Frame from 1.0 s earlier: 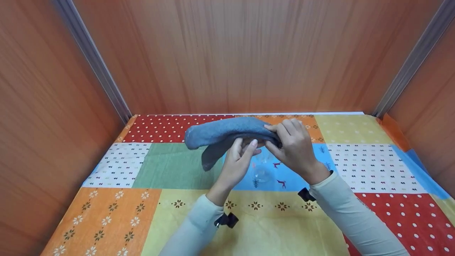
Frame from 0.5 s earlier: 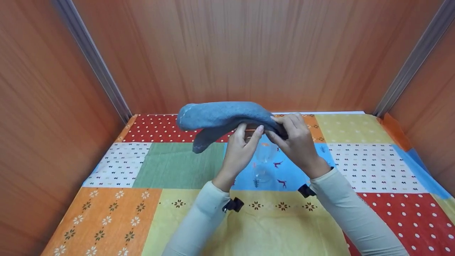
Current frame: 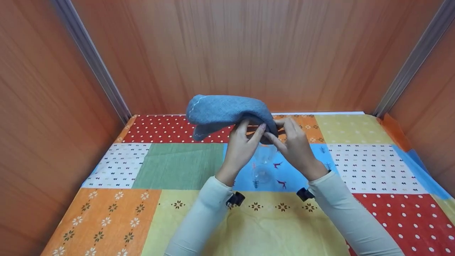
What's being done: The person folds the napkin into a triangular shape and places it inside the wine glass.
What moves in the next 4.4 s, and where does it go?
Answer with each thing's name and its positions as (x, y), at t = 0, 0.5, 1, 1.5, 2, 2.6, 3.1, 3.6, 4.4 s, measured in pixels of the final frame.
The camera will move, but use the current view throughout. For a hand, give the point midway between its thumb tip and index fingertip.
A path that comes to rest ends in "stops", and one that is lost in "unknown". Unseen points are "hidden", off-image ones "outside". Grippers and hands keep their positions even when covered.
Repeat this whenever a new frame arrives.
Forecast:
blue-gray cloth napkin: (233, 112) (236, 112) (238, 117) (240, 119) (238, 117) (243, 109) (243, 114) (243, 120) (245, 120)
left hand: (261, 123) (263, 127) (261, 133) (261, 139) (257, 132) (256, 124) (258, 130) (255, 136) (251, 139)
right hand: (265, 130) (267, 134) (268, 138) (269, 143) (265, 130) (262, 121) (265, 126) (263, 133) (265, 126)

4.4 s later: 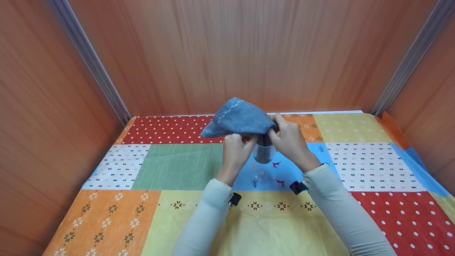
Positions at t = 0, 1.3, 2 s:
blue-gray cloth napkin: (245, 120) (264, 141) (264, 140)
left hand: (250, 140) (246, 146) (239, 147)
right hand: (264, 126) (279, 147) (282, 149)

